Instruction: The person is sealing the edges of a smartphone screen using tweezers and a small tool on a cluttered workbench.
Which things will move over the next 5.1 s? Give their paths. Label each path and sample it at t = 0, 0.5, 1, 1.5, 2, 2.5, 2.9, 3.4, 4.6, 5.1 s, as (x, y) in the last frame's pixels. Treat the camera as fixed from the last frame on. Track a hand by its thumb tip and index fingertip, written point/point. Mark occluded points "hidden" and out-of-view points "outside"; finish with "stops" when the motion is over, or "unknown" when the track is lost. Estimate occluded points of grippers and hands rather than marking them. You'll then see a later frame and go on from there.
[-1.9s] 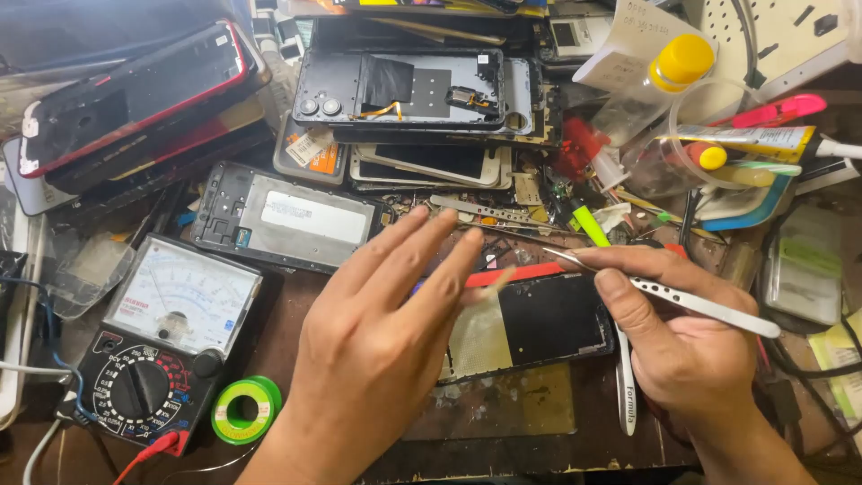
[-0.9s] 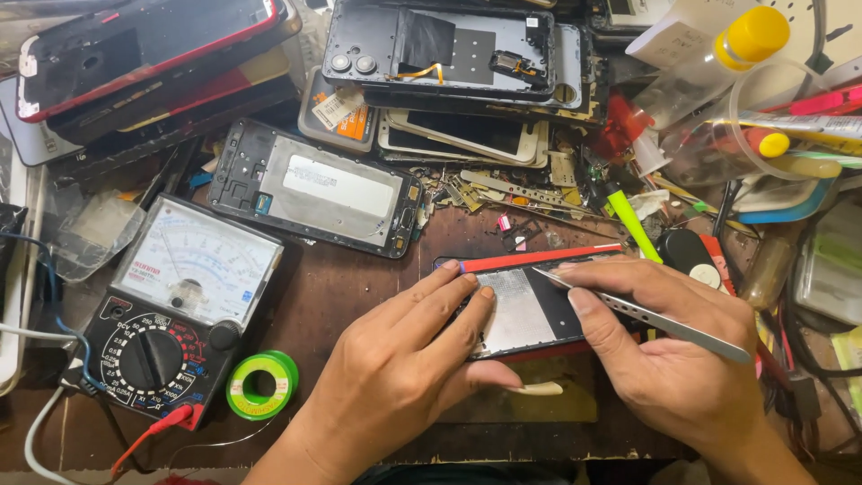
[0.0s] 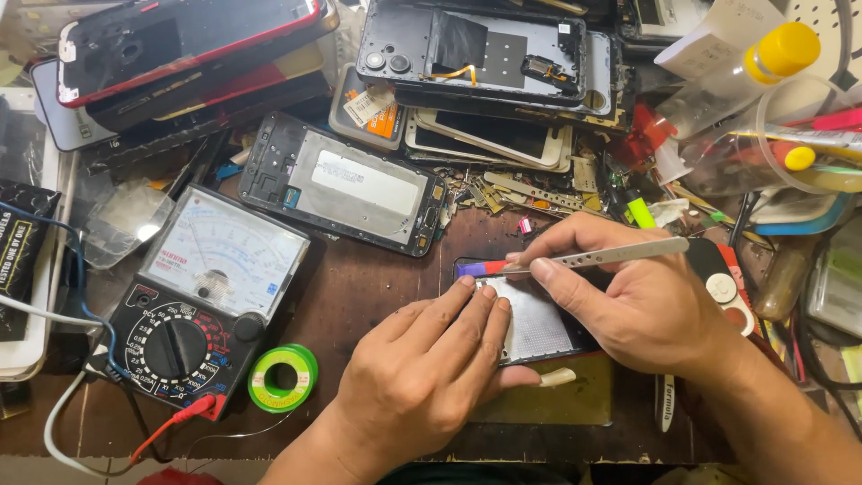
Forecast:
metal tweezers: (587, 259) (583, 263) (574, 226) (575, 225) (608, 221) (597, 231) (606, 217) (618, 243) (612, 258) (622, 283)
right hand: (538, 265)/(521, 264) (536, 270)/(519, 267) (528, 247)/(521, 264) (531, 244)/(531, 272) (555, 240)/(544, 246) (551, 246)/(546, 259) (558, 239)/(548, 256) (561, 253)/(550, 258) (573, 262)/(556, 258) (563, 285)/(543, 265)

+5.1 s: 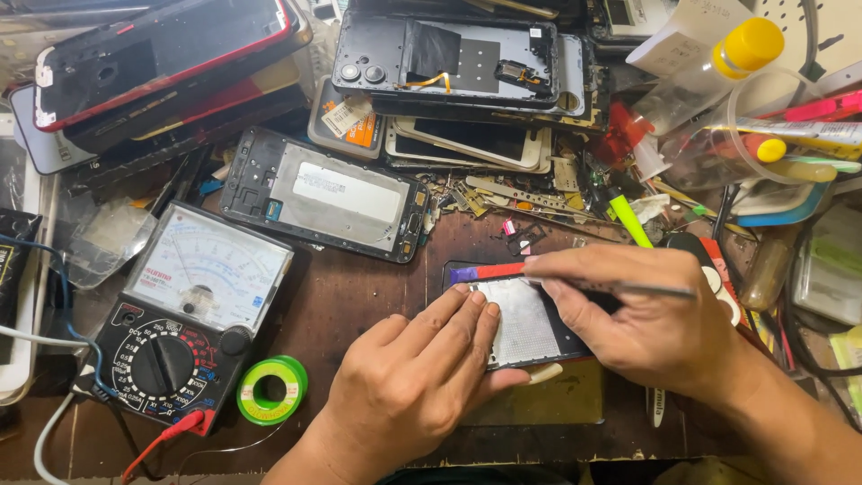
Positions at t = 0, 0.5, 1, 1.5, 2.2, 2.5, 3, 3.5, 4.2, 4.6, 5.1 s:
metal tweezers: (606, 284) (587, 358) (596, 351) (595, 352) (595, 350) (607, 345) (606, 351) (637, 350) (564, 353) stops
left hand: (532, 369)/(493, 312) (528, 373)/(497, 315) (528, 374)/(496, 314) (528, 370)/(494, 313) (529, 373)/(496, 314) (531, 371)/(496, 316) (531, 372)/(496, 317) (531, 372)/(496, 315) (519, 380)/(490, 318) stops
right hand: (548, 289)/(529, 269) (540, 327)/(531, 312) (547, 310)/(536, 292) (553, 314)/(543, 290) (551, 311)/(540, 293) (575, 299)/(563, 282) (557, 306)/(549, 294) (600, 294)/(594, 279) (515, 319)/(504, 300) (508, 314)/(497, 296) (507, 311)/(496, 296)

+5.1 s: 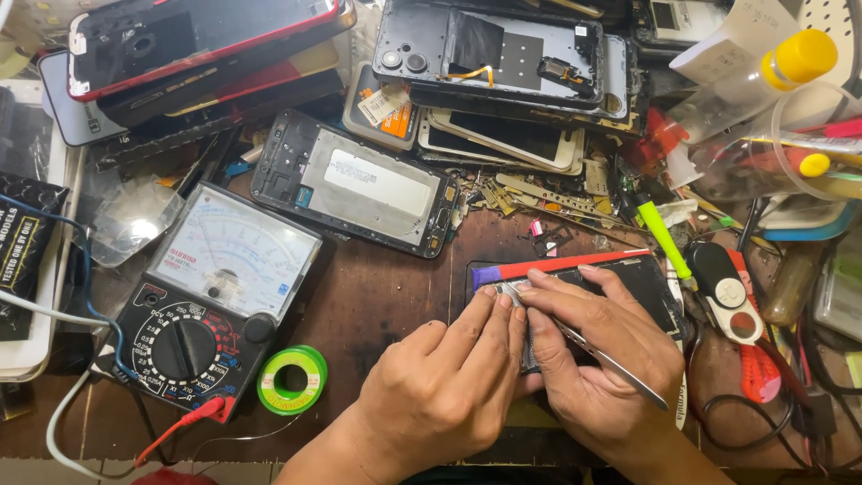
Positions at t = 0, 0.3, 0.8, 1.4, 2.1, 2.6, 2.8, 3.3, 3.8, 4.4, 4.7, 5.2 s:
metal tweezers: (593, 352) (589, 354) (610, 360) (606, 355) (656, 323) (715, 300) (705, 312) (678, 315) (614, 349) (631, 342) (610, 341) (605, 338)
left hand: (548, 378)/(522, 313) (541, 371)/(523, 310) (552, 371)/(522, 314) (554, 377)/(519, 317) (510, 295)/(516, 292) (507, 261)/(446, 321) (522, 304)/(497, 254) (539, 381)/(515, 303) (544, 385)/(510, 300) (546, 389)/(510, 304) (539, 382)/(511, 299) (542, 380)/(512, 301)
right hand: (540, 310)/(529, 294) (544, 312)/(531, 296) (569, 311)/(561, 289) (557, 314)/(547, 299) (561, 314)/(562, 307) (649, 288)/(650, 277) (632, 294)/(639, 280) (635, 295)/(612, 286) (566, 325)/(563, 309) (582, 314)/(580, 295) (564, 312)/(557, 290) (563, 314)/(555, 292)

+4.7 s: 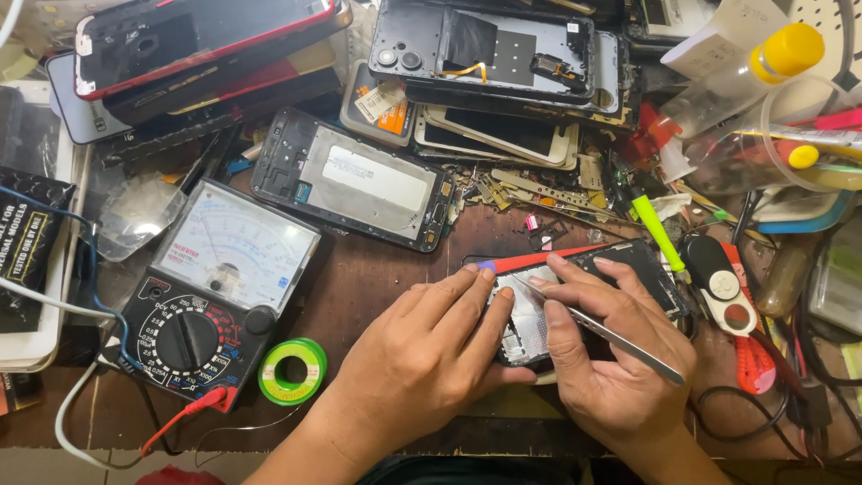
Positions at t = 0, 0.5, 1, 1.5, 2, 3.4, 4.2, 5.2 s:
metal tweezers: (603, 333) (599, 331) (591, 333) (598, 332) (608, 336) (601, 335) (588, 340) (704, 299)
right hand: (558, 306)/(551, 284) (558, 307)/(550, 286) (548, 311)/(543, 293) (553, 305)/(549, 285) (565, 307)/(557, 289) (558, 304)/(552, 286) (545, 308)/(534, 292) (654, 278)/(642, 258)

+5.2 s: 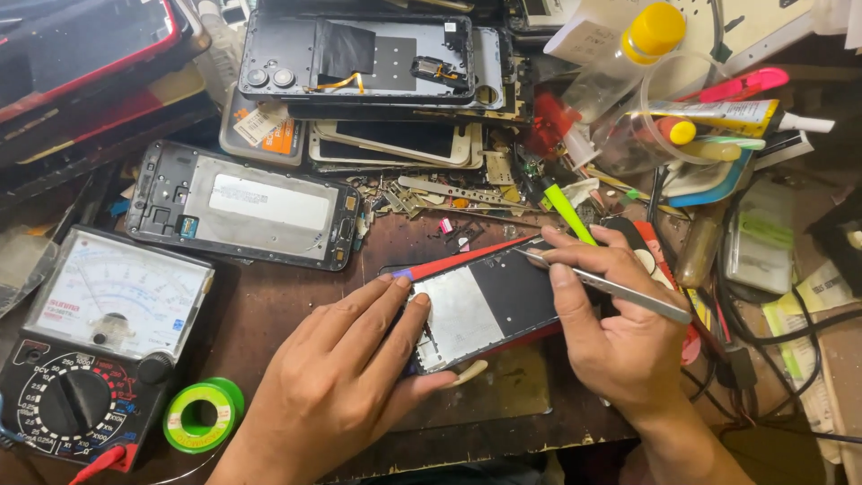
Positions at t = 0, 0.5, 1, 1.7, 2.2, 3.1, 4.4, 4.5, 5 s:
metal tweezers: (606, 286) (576, 296) (580, 294) (573, 294) (580, 297) (588, 292) (567, 300) (565, 301) (575, 304)
right hand: (558, 270)/(548, 251) (534, 277)/(518, 259) (539, 271)/(527, 253) (532, 275)/(518, 259) (534, 276)/(522, 257) (547, 263)/(533, 250) (528, 277)/(514, 261) stops

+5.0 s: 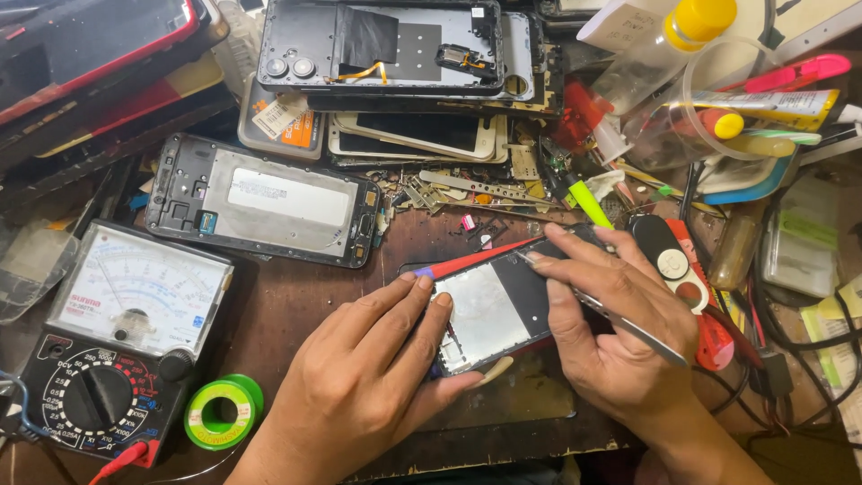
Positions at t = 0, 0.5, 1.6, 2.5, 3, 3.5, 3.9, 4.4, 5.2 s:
metal tweezers: (603, 310) (591, 313) (591, 313) (590, 311) (610, 302) (605, 304) (604, 304) (611, 303) (635, 295)
right hand: (557, 285)/(543, 264) (541, 289)/(526, 267) (543, 289)/(529, 261) (535, 286)/(522, 268) (570, 269)/(555, 252) (565, 281)/(550, 258) (561, 280)/(546, 257) (568, 272)/(554, 252) (588, 266)/(575, 249)

